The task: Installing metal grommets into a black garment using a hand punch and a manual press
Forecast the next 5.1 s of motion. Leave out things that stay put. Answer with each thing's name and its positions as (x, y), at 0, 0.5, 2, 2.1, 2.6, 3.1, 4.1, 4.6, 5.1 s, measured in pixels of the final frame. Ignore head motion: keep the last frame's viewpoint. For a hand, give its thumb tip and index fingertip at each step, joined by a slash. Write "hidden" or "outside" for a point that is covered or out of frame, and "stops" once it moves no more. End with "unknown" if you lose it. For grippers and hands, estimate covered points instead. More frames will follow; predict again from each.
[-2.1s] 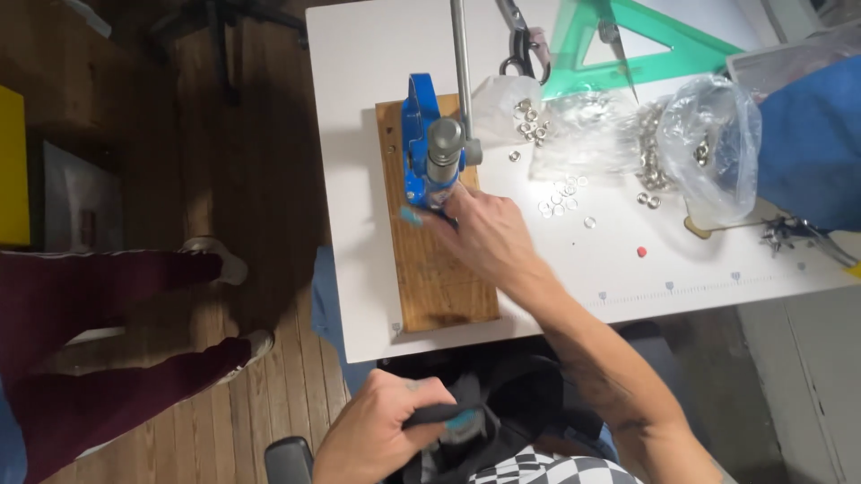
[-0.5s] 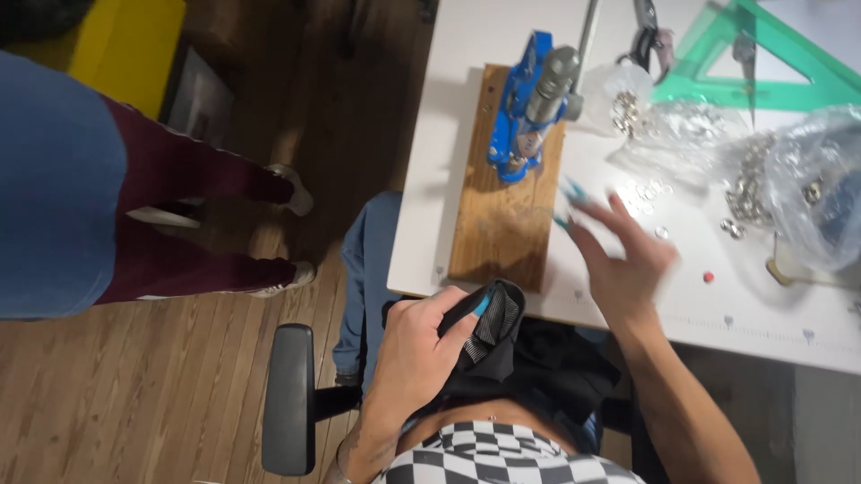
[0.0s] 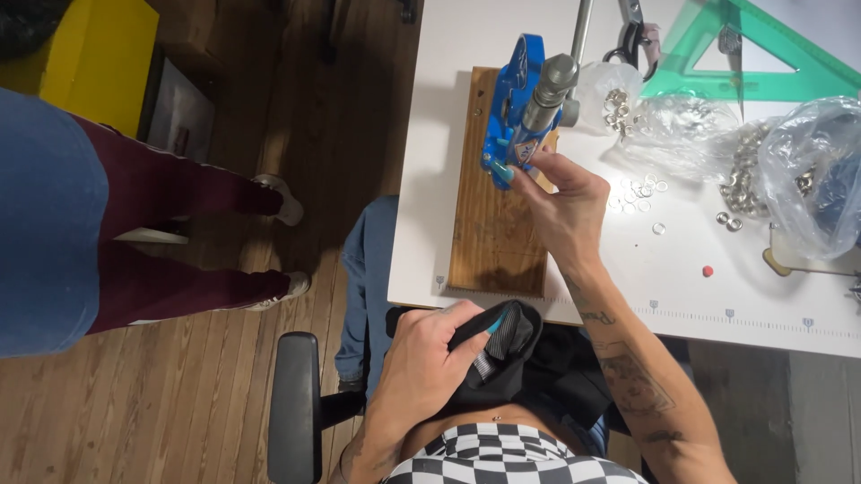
black garment: (525, 360) (529, 371) (529, 380) (528, 380) (517, 356) (511, 310) (502, 299) (503, 305) (504, 308)
left hand: (487, 327)/(484, 330) (503, 334)/(506, 335) (502, 393)/(505, 397) (500, 382)/(503, 383) (505, 288)/(513, 274) (500, 151)/(505, 175) (481, 152)/(485, 165) (484, 157)/(482, 167) (517, 183)/(516, 150)
right hand: (510, 170)/(518, 160) (567, 298)/(549, 313) (583, 364)/(583, 373) (583, 365)/(575, 368) (547, 274)/(541, 284) (545, 148)/(540, 173) (532, 146)/(528, 171) (531, 149)/(540, 181) (527, 151)/(514, 153)

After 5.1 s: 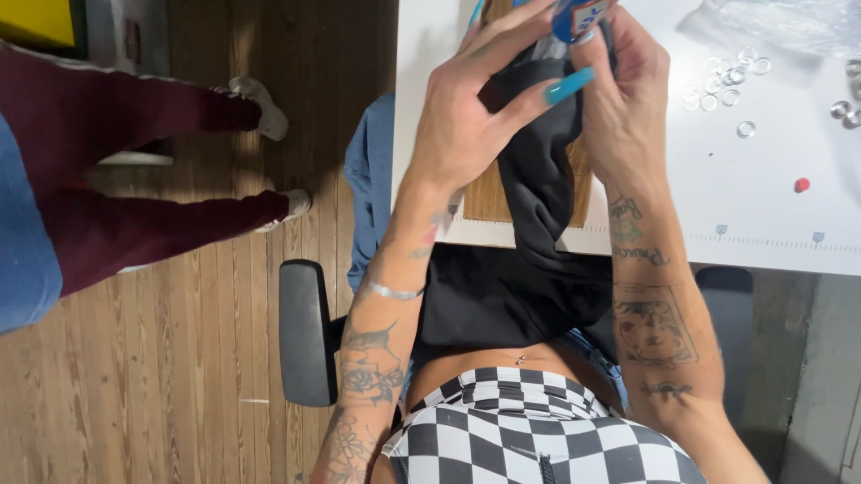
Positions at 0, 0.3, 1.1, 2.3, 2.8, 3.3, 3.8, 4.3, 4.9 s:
black garment: (531, 255) (531, 250) (538, 253) (551, 332) (538, 336) (538, 347) (548, 350) (557, 353) (562, 349)
left hand: (556, 75)/(558, 20) (564, 58)/(560, 25) (554, 88)/outside (508, 321)/(530, 328) (507, 320)/(490, 315) (520, 328)/(484, 282) (531, 329)/(498, 284) (537, 331)/(514, 287) (539, 302)/(536, 293)
right hand: (576, 21)/(553, 25) (585, 14)/(560, 23) (610, 58)/(606, 54) (604, 319)/(608, 310) (611, 327)/(626, 332) (577, 294)/(580, 285) (602, 294)/(603, 286) (604, 294)/(610, 286) (605, 276)/(596, 279)

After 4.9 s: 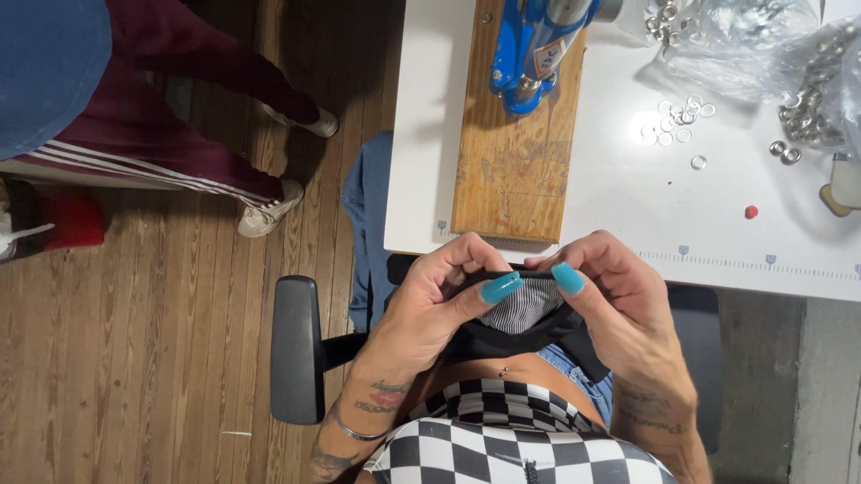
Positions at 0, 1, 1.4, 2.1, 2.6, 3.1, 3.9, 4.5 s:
black garment: (525, 333) (531, 322) (535, 329) (537, 336) (533, 331) (511, 282) (507, 268) (507, 259)
left hand: (503, 286)/(502, 282) (512, 351)/(483, 277) (512, 328)/(484, 289) (512, 328)/(486, 292) (506, 321)/(497, 266) (516, 151)/(491, 122) (487, 96)/(454, 74) (491, 80)/(432, 72)
right hand: (563, 271)/(556, 275) (597, 277)/(588, 284) (588, 316)/(581, 278) (574, 301)/(581, 283) (566, 281)/(584, 264) (557, 137)/(585, 131) (549, 75)/(571, 76) (545, 85)/(579, 80)

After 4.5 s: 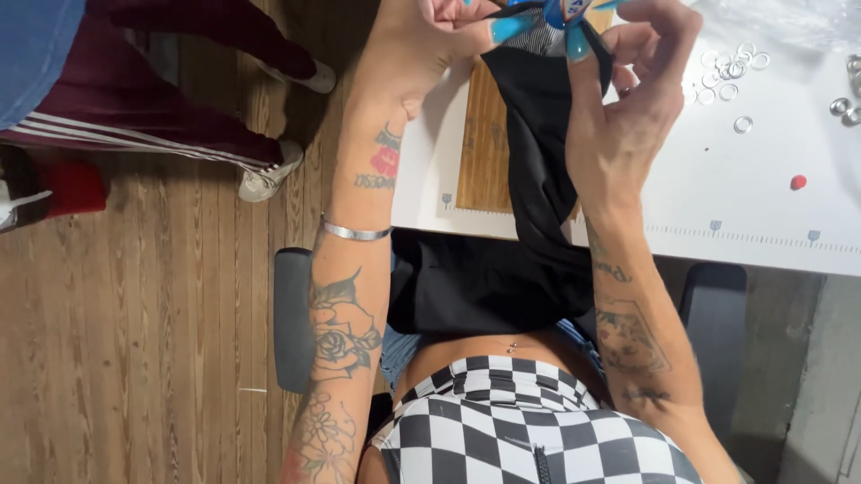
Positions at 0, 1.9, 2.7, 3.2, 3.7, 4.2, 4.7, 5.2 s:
black garment: (525, 242) (523, 255) (527, 248) (527, 256) (535, 255) (614, 357) (620, 403) (605, 378)
left hand: (511, 26)/(440, 17) (540, 73)/(520, 29) unknown
right hand: (580, 32)/(624, 25) (572, 56)/(565, 50) (577, 62)/(564, 51) (583, 59)/(579, 49) (581, 148)/(614, 140) (705, 267)/(728, 266) outside (736, 329)/(732, 296)

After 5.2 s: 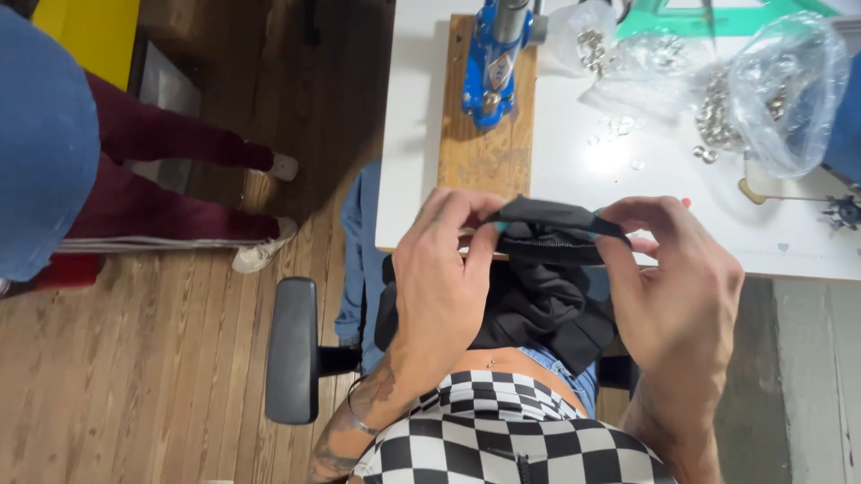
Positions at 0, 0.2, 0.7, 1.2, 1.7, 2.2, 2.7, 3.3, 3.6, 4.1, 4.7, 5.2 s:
black garment: (538, 289) (539, 279) (492, 283) (503, 292) (506, 278) (500, 276) (503, 275) (506, 260) (492, 248) (496, 229) (493, 240) (481, 253)
left hand: (494, 228)/(500, 217) (503, 221)/(498, 215) (403, 239)/(423, 214) (473, 250)/(480, 211) (483, 230)/(495, 232) (480, 238)/(483, 234) (495, 232)/(490, 240) (472, 232)/(477, 239) (462, 234)/(466, 240) (464, 227)/(470, 232) (468, 199)/(486, 189) (459, 188)/(483, 182)
right hand: (613, 239)/(607, 218) (611, 224)/(605, 201) (553, 237)/(543, 210) (534, 233)/(519, 220) (526, 236)/(516, 224) (537, 220)/(514, 213) (540, 214)/(534, 204) (543, 244)/(535, 245) (534, 245)/(537, 254) (541, 236)/(534, 240) (550, 192)/(534, 177) (549, 187)/(536, 161)

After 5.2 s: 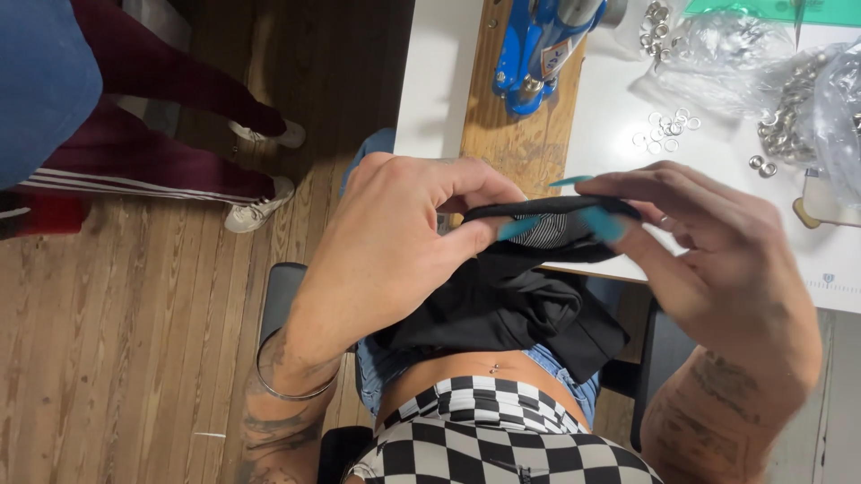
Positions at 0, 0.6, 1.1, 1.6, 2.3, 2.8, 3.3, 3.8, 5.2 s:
black garment: (511, 298) (515, 307) (514, 301) (506, 286) (499, 277) (492, 275) (498, 244) (499, 231) (494, 247)
left hand: (494, 223)/(523, 216) (537, 240)/(550, 219) (538, 245)/(525, 249) (517, 234)/(523, 233) (513, 223)/(517, 228) (503, 163)/(512, 157) (504, 86)/(517, 90) (493, 74)/(504, 79) (495, 94)/(489, 61)
right hand: (600, 223)/(588, 190) (612, 224)/(610, 203) (579, 243)/(562, 215) (561, 205)/(565, 230) (561, 204)/(560, 226) (546, 136)/(547, 165) (556, 61)/(541, 76) (557, 59)/(558, 85) (544, 56)/(541, 70)

